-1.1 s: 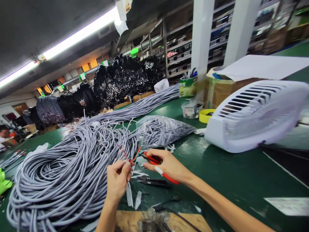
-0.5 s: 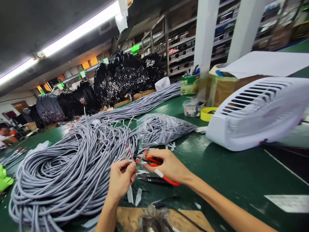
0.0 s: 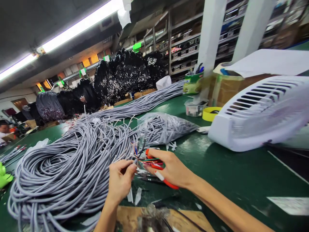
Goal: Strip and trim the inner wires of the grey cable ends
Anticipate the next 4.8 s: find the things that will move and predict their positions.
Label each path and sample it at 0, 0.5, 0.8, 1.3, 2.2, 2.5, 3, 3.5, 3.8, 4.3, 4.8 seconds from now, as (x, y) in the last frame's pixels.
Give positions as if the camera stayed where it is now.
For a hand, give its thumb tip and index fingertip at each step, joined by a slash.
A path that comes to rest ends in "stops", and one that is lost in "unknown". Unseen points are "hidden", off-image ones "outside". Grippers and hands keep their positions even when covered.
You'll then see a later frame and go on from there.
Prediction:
red-handled scissors: (156, 167) (156, 172) (165, 163) (175, 162) stops
grey cable: (135, 162) (137, 165) (134, 192) hidden hidden hidden hidden hidden hidden hidden hidden
grey cable: hidden hidden hidden hidden hidden (149, 164) (145, 162) (136, 160) (140, 160) (141, 160) (135, 158)
left hand: (137, 163)/(139, 176) (139, 165)/(140, 177) (134, 193)/(139, 208) unknown
right hand: (143, 163)/(151, 166) (143, 163)/(155, 173) (162, 159)/(167, 162) (152, 176)/(149, 178) (143, 162)/(138, 164) (148, 150)/(146, 155) (142, 154)/(149, 162) (144, 158)/(142, 167) (143, 159)/(144, 169) (144, 159)/(143, 169) (146, 160)/(142, 164)

